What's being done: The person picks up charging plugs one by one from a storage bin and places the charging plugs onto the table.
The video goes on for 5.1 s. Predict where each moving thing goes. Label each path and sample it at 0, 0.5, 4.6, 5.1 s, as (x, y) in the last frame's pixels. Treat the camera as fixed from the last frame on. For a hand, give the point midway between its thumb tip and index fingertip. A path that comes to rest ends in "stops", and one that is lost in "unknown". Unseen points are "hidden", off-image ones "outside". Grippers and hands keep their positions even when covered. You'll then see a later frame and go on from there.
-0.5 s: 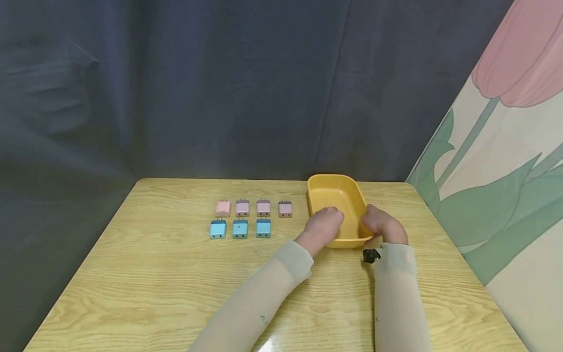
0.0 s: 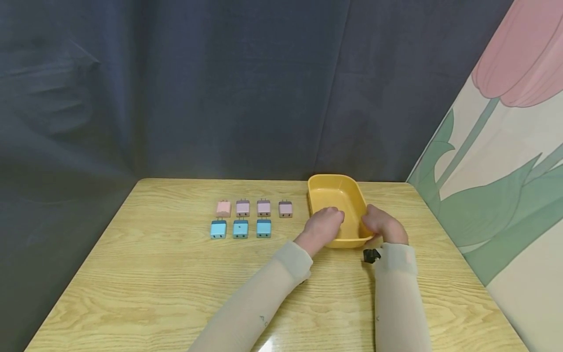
left hand: (343, 224) (342, 225) (299, 230) (299, 226)

